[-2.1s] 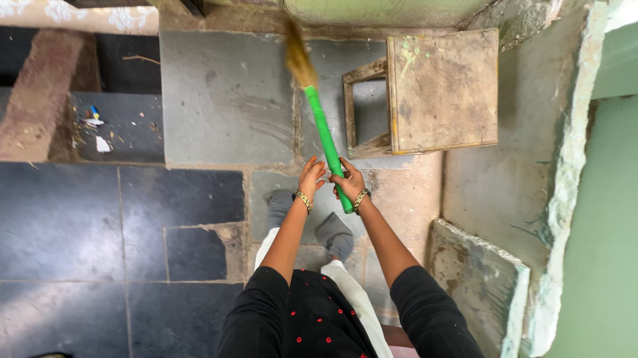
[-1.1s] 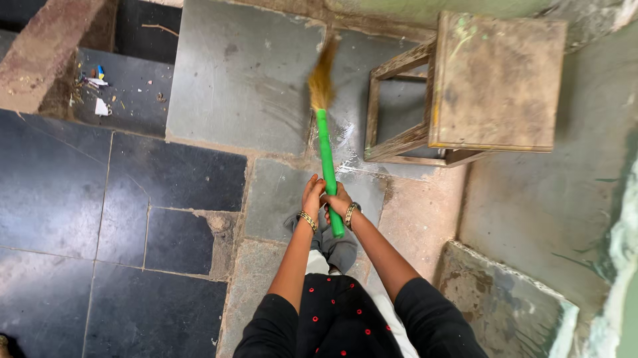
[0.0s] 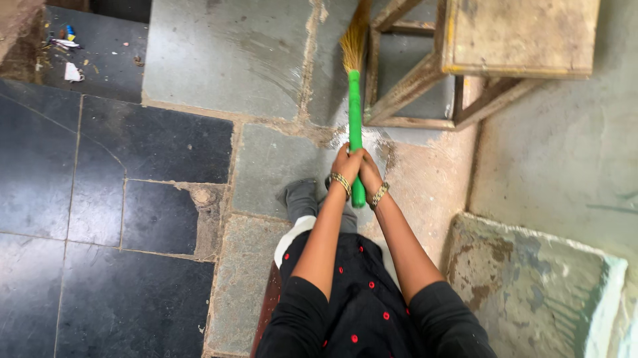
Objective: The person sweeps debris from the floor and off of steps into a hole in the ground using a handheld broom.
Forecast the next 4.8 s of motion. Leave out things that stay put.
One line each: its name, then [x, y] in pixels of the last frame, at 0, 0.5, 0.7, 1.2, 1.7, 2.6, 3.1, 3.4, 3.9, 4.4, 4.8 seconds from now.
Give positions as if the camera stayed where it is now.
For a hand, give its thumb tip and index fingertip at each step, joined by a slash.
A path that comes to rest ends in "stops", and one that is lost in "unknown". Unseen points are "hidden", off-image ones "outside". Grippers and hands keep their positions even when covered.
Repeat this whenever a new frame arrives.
grass broom with green handle: [355, 104] [350, 117] [335, 127] [293, 122] [351, 134] [355, 129] [307, 127] [328, 129] [260, 132] [277, 138] [326, 135]
left hand: [362, 150]/[347, 143] [345, 156]/[341, 148] [314, 169]/[321, 169] [325, 164]/[328, 167] [373, 181]/[365, 182] [357, 172]/[354, 166] [336, 169]/[334, 172] [342, 167]/[345, 173] [310, 163]/[294, 162] [315, 166]/[301, 164] [349, 187]/[329, 180]
right hand: [354, 155]/[350, 153] [346, 156]/[340, 151] [321, 162]/[320, 159] [324, 186]/[323, 160] [365, 191]/[356, 184] [352, 189]/[356, 173] [340, 199]/[339, 176] [351, 185]/[345, 179] [351, 184]/[345, 180] [357, 183]/[352, 179] [367, 174]/[355, 169]

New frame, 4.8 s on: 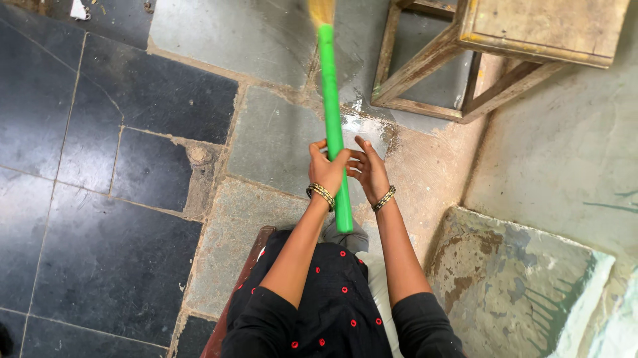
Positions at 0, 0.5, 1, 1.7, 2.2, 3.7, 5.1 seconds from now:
grass broom with green handle: [331, 94] [363, 130] [367, 123] [369, 124] [442, 196] [445, 129] [422, 126]
left hand: [347, 151]/[327, 145] [362, 154]/[347, 169] [353, 142]/[335, 134] [359, 130]/[360, 129] [417, 172]/[415, 174] [399, 154]/[388, 146] [392, 147]/[387, 140]
right hand: [367, 142]/[355, 138] [356, 165]/[364, 151] [356, 161]/[370, 142] [377, 164]/[366, 148] [472, 228]/[445, 222] [428, 150]/[437, 136] [397, 163]/[425, 147]

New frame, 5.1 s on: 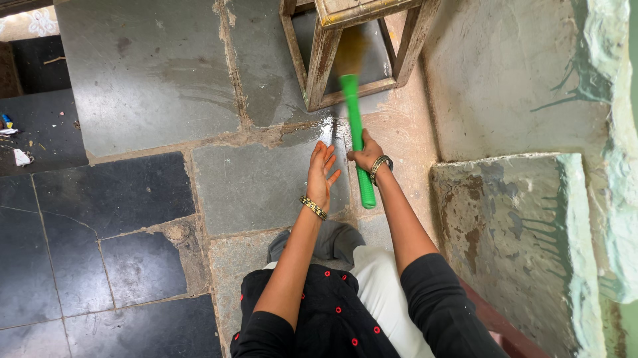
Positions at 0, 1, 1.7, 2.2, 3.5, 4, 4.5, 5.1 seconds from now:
grass broom with green handle: [354, 111] [362, 118] [358, 117] [356, 114] [366, 110] [364, 115] [358, 120] [366, 125]
left hand: [322, 149]/[321, 142] [320, 147]/[316, 139] [317, 147]/[315, 141] [317, 147]/[316, 141] [317, 146]/[315, 139] [319, 147]/[317, 139] [316, 147]/[316, 140] [342, 155]/[340, 147]
right hand: [349, 156]/[368, 128] [361, 173]/[378, 142] [352, 159]/[370, 139] [371, 171]/[378, 145] [369, 161]/[382, 141] [370, 165]/[380, 141] [374, 168]/[380, 143] [380, 169]/[388, 143]

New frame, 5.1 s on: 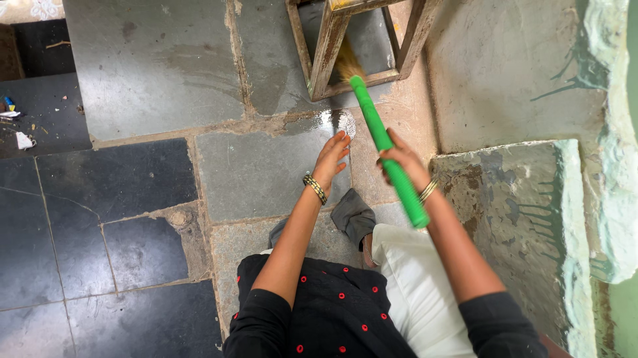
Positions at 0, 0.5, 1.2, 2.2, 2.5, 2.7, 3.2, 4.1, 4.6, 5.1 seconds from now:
grass broom with green handle: [369, 111] [344, 140] [371, 149] [328, 174] [330, 169] [337, 168] [297, 182] [251, 72] [200, 70] [234, 45]
left hand: [346, 140]/[343, 133] [351, 156]/[338, 147] [374, 168]/[363, 175] [337, 160]/[322, 160] [332, 157]/[321, 154] [325, 163]/[324, 158] [285, 159]/[293, 161] [247, 118]/[254, 127] [210, 110]/[224, 118] [188, 99]/[205, 108]
right hand: [382, 154]/[390, 130] [351, 177]/[356, 157] [364, 152]/[375, 139] [326, 180]/[323, 172] [328, 176]/[323, 171] [336, 184]/[335, 182] [298, 183]/[296, 189] [268, 132]/[279, 107] [226, 125]/[235, 103] [234, 88]/[247, 83]

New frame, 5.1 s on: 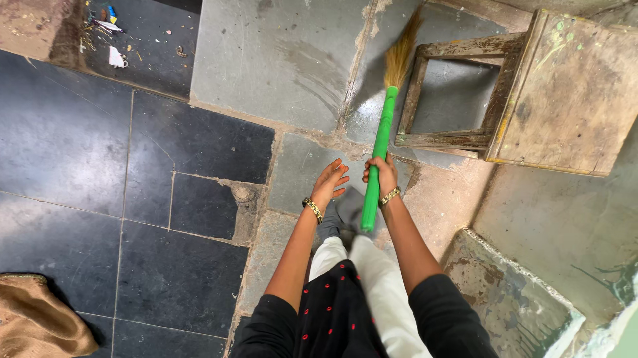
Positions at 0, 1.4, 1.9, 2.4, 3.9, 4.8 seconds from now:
grass broom with green handle: [386, 119] [433, 57] [463, 19] [445, 15] [482, 72] [478, 121]
wooden stool: [543, 97] [543, 97] [543, 97] [543, 97] [538, 111] [492, 202]
left hand: [341, 166]/[339, 161] [384, 91]/[389, 94] [380, 8]/[393, 21] [400, 20]/[394, 27] [490, 131]/[484, 129] [451, 187]/[443, 176]
right hand: [371, 160]/[376, 148] [400, 87]/[400, 85] [441, 24]/[435, 26] [410, 42]/[423, 38] [553, 148]/[536, 172] [482, 244]/[467, 252]

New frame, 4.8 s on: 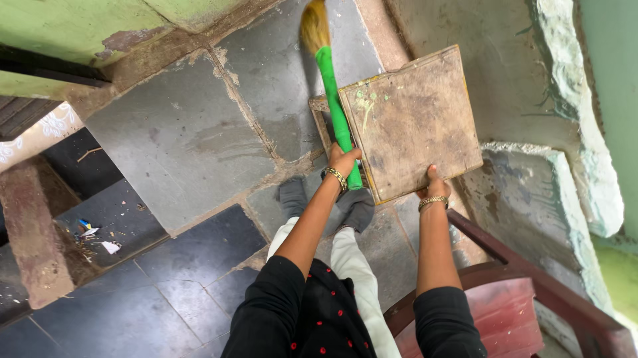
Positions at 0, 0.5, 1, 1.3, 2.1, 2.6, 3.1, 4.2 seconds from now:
grass broom with green handle: [331, 89] [332, 81] [320, 85] [319, 71] [282, 86] [337, 59] [326, 56] [294, 92]
left hand: [359, 151]/[350, 146] [334, 148]/[335, 135] [303, 118]/[303, 148] [288, 109]/[294, 126] [278, 110]/[280, 110] [273, 121]/[274, 121] [290, 111]/[293, 108] [298, 135]/[307, 141]
right hand: [431, 163]/[433, 174] [327, 122]/[340, 116] [305, 117]/[325, 102] [302, 127]/[324, 95] [294, 151]/[303, 120] [311, 122]/[336, 99] [315, 111]/[331, 89] [287, 126]/[294, 104]

